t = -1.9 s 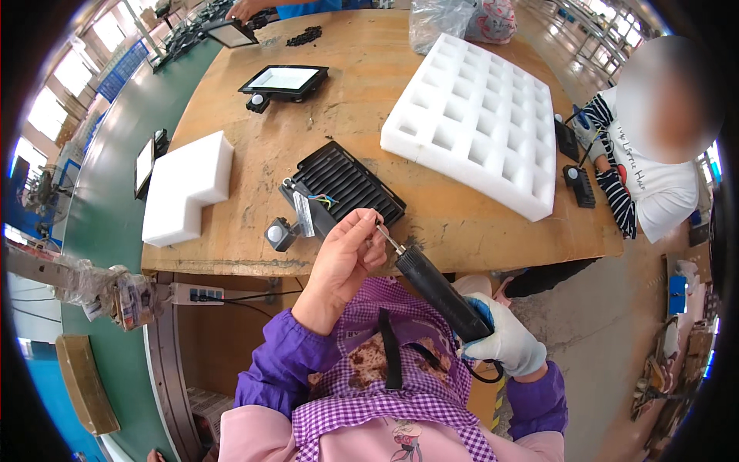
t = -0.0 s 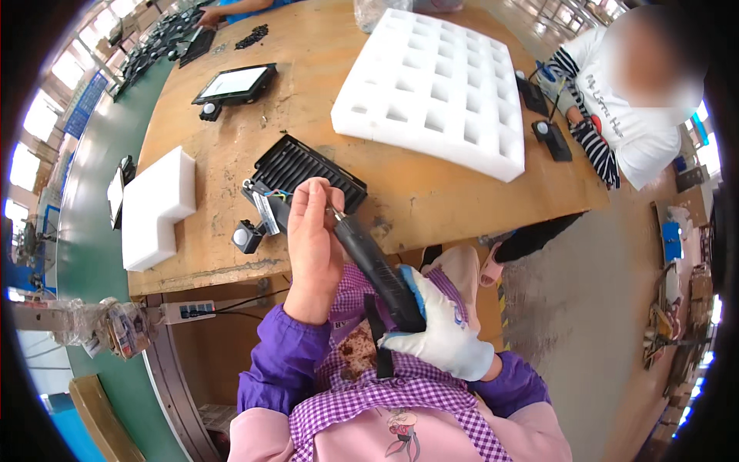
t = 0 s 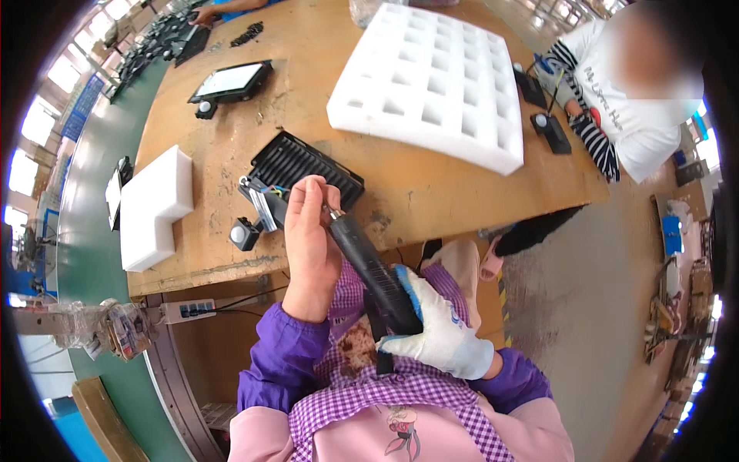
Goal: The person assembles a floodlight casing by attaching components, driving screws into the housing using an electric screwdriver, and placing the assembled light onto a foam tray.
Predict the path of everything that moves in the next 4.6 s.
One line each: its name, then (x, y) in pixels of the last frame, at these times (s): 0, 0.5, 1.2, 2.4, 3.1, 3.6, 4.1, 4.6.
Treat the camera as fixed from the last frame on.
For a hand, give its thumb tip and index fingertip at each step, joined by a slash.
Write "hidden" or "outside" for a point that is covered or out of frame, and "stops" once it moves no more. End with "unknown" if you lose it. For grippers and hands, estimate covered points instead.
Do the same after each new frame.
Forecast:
black electric screwdriver: (374, 273) (365, 277) (340, 278) (372, 251) (396, 257) (430, 245) (460, 252) (464, 260)
small black screw: hidden (328, 166) hidden hidden (345, 167) (394, 148) (436, 158) (437, 171)
left hand: (310, 182)/(323, 181) (321, 171)/(335, 170) (277, 157)/(287, 150) (318, 161)/(335, 156) (335, 168)/(352, 170) (378, 174)/(386, 163) (400, 191)/(410, 168) (373, 199)/(379, 188)
right hand: (386, 345)/(403, 272) (367, 349)/(394, 278) (386, 338)/(364, 324) (374, 313)/(403, 247) (405, 328)/(397, 268) (434, 308)/(423, 260) (464, 306)/(451, 261) (473, 314)/(455, 271)

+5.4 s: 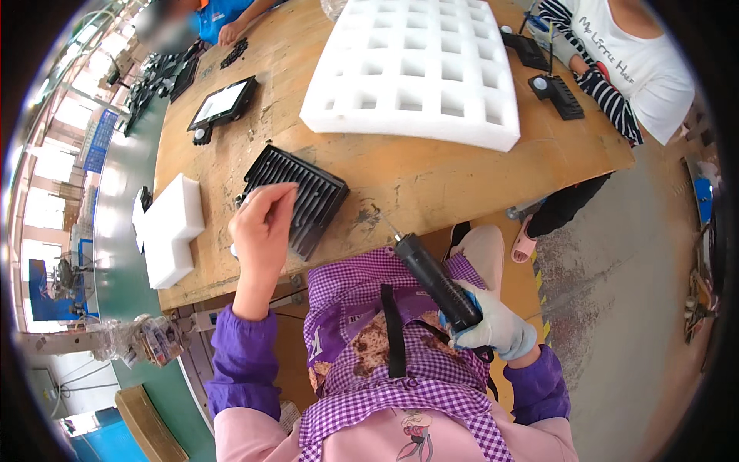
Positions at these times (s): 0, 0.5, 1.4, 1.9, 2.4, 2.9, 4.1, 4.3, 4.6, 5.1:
black electric screwdriver: (438, 282) (405, 290) (399, 284) (398, 281) (394, 279) (392, 278) (395, 276) (396, 275) (399, 275) (403, 272)
black finned floodlight with sensor: (303, 194) (303, 194) (303, 194) (303, 194) (303, 194) (303, 194) (290, 192) (290, 192) (285, 193) (291, 198)
small black screw: (380, 214) (335, 235) (330, 232) (329, 230) (327, 231) (325, 231) hidden hidden hidden hidden
left hand: (294, 198)/(297, 192) (302, 238)/(301, 231) (302, 234)/(301, 228) (305, 234)/(303, 229) (307, 233)/(306, 226) (311, 229)/(312, 223) (317, 243)/(315, 225) (312, 245)/(312, 227) (297, 253)/(315, 190) (290, 254)/(330, 178)
right hand: (453, 345)/(437, 288) (430, 344)/(408, 298) (424, 334)/(402, 296) (423, 332)/(402, 294) (420, 330)/(397, 290) (419, 328)/(396, 288) (421, 325)/(399, 286) (422, 325)/(400, 285) (425, 325)/(403, 284) (431, 322)/(411, 280)

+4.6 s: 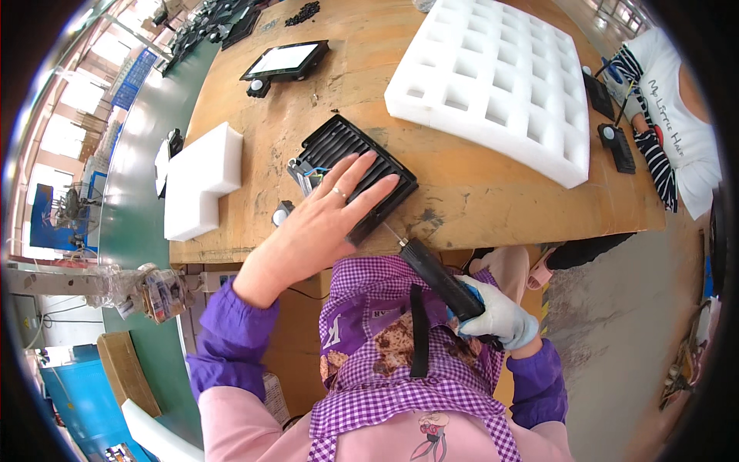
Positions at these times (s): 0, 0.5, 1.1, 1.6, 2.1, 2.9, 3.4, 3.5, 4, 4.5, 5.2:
black electric screwdriver: (442, 281) (447, 279) (449, 280) (448, 280) (448, 283) (442, 289) (441, 289) (439, 290) (477, 290) (478, 273) (461, 175)
black finned floodlight with sensor: (352, 171) (351, 177) (352, 178) (352, 179) (351, 179) (348, 173) (348, 173) (347, 174) (348, 176) (340, 185) (301, 185)
left hand: (346, 237)/(387, 177) (332, 234)/(398, 167) (332, 234)/(400, 166) unknown
right hand: (459, 336)/(442, 289) (466, 334)/(451, 288) (468, 336)/(453, 288) (468, 338)/(455, 297) (467, 339)/(451, 300) (464, 335)/(444, 304) (456, 343)/(438, 306) (448, 347)/(436, 306) (474, 345)/(469, 301) (478, 311)/(471, 275) (478, 211)/(475, 176)

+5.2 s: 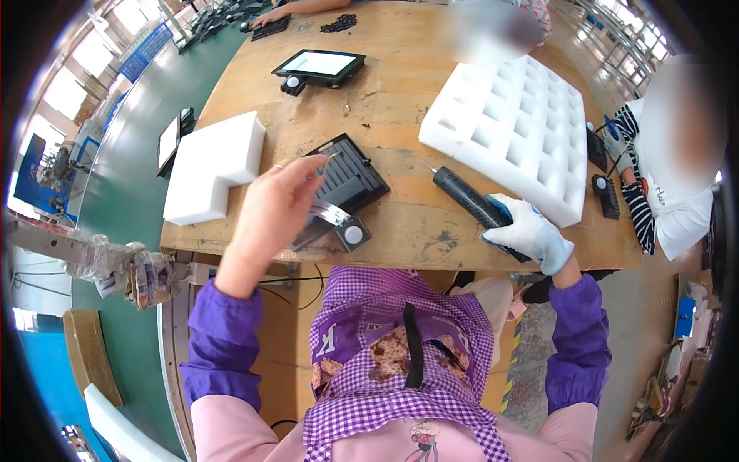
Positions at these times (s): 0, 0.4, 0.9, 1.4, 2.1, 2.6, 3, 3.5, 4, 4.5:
black electric screwdriver: (476, 204) (476, 208) (474, 243) (496, 247) (535, 275) (547, 282) (524, 277) (522, 266) (510, 258) (450, 313)
black finned floodlight with sensor: (337, 187) (326, 191) (350, 190) (360, 194) stops
left hand: (320, 193)/(326, 165) (283, 245)/(294, 200) (360, 236)/(339, 212) (452, 331)/(456, 287) (495, 337)/(489, 308) (492, 335)/(498, 291) (482, 333)/(479, 301) (486, 336)/(477, 304) (484, 340)/(476, 305) (351, 234)/(356, 209)
right hand: (488, 238)/(486, 207) (482, 260)/(503, 207) (484, 308)/(477, 278) (465, 309)/(483, 257) (526, 300)/(511, 268) (533, 300)/(525, 264) (511, 296)/(505, 262) (511, 293)/(504, 254) (496, 299)/(494, 250) (462, 368)/(448, 315)

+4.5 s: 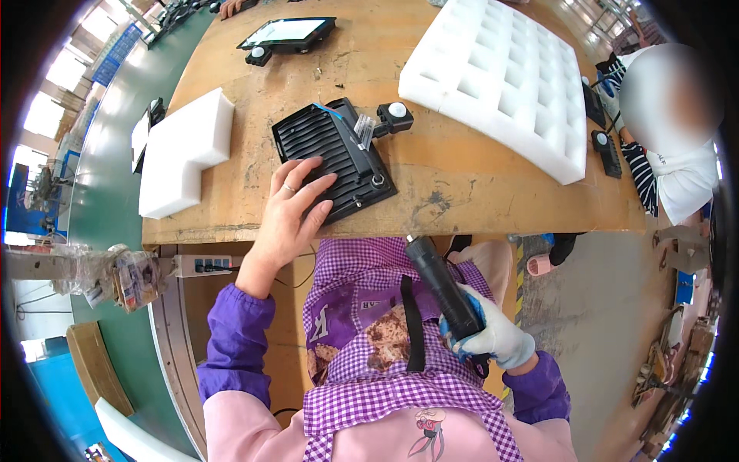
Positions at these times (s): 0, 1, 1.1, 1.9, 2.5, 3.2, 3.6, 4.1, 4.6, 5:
black finned floodlight with sensor: (333, 159) (352, 172) stops
left hand: (327, 206)/(330, 178) (373, 231)/(376, 206) (372, 231)/(376, 206) (377, 230)/(373, 204) (376, 233)/(373, 206) (371, 236)/(371, 209) (375, 234)/(372, 207) (376, 234)/(377, 209) (379, 231)/(380, 221) (381, 227)/(377, 222)
right hand: (461, 349)/(443, 289) (472, 348)/(453, 289) (471, 348)/(453, 289) (476, 336)/(452, 302) (483, 325)/(454, 295) (466, 335)/(453, 309) (459, 338)/(457, 299) (456, 335)/(457, 297) (451, 337)/(454, 296) (441, 345)/(447, 304)

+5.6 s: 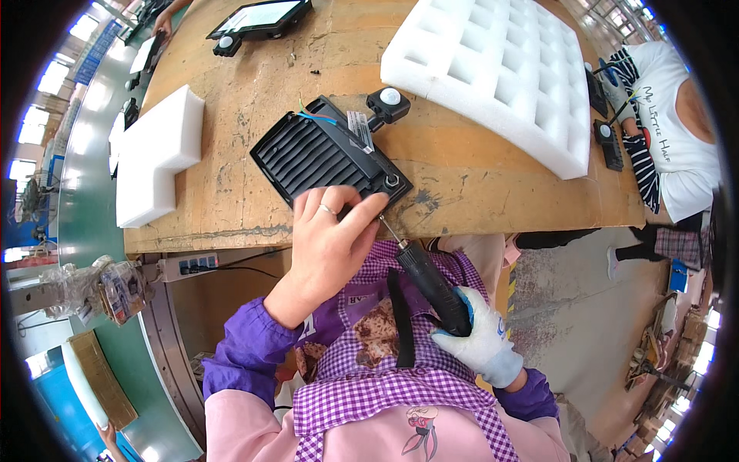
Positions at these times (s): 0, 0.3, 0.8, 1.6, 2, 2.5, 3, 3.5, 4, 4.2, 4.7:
black electric screwdriver: (435, 290) (435, 291) (432, 288) (432, 291) (430, 292) (428, 293) (429, 295) (433, 291) (465, 169) (458, 143) (474, 153)
left hand: (366, 225)/(370, 213) (368, 224)/(380, 207) (367, 223)/(379, 208) (366, 227)/(372, 204) (366, 232)/(362, 218) (350, 227)/(365, 214) (358, 226)/(367, 218) (357, 223)/(361, 214) (348, 212)/(350, 203) (335, 191)/(338, 179) (296, 169)/(296, 164)
right hand: (433, 339)/(450, 294) (434, 344)/(444, 295) (438, 342)/(437, 298) (434, 343)/(438, 295) (432, 344)/(436, 297) (430, 345)/(434, 295) (430, 346)/(435, 293) (432, 343)/(439, 293) (469, 225)/(494, 175) (471, 186)/(490, 143) (385, 238)/(394, 221)

